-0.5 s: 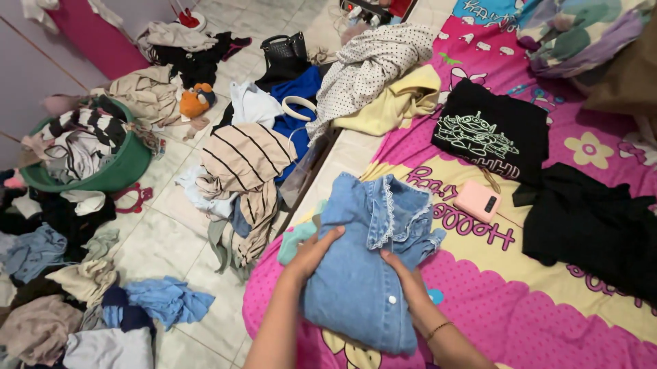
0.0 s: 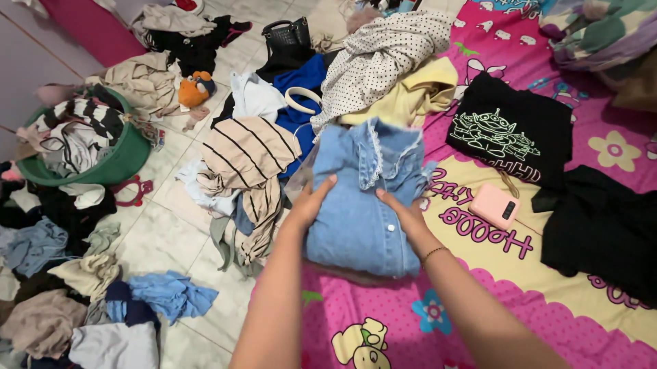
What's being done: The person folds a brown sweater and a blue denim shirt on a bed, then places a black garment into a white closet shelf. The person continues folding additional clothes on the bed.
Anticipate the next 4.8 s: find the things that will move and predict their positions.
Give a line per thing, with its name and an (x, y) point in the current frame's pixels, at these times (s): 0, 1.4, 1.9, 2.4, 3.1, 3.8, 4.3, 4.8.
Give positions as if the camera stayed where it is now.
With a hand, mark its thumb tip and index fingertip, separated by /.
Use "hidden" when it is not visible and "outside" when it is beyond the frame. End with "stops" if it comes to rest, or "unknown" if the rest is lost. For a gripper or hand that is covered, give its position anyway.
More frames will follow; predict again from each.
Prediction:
folded blue denim shirt stack: (364, 203) (363, 209) (350, 206) stops
plain black garment with ties: (601, 234) (601, 234) (618, 229) (634, 295) (546, 319) (533, 304) outside outside
left hand: (333, 179)/(323, 178) (413, 204)/(401, 170) (604, 249)/(603, 213) outside/(655, 266) (550, 285)/(528, 271) (557, 235)/(549, 222) outside outside
right hand: (382, 193)/(402, 193) (471, 236)/(476, 208) (653, 255)/outside outside (597, 336)/(571, 314) (608, 335)/(649, 277) outside outside

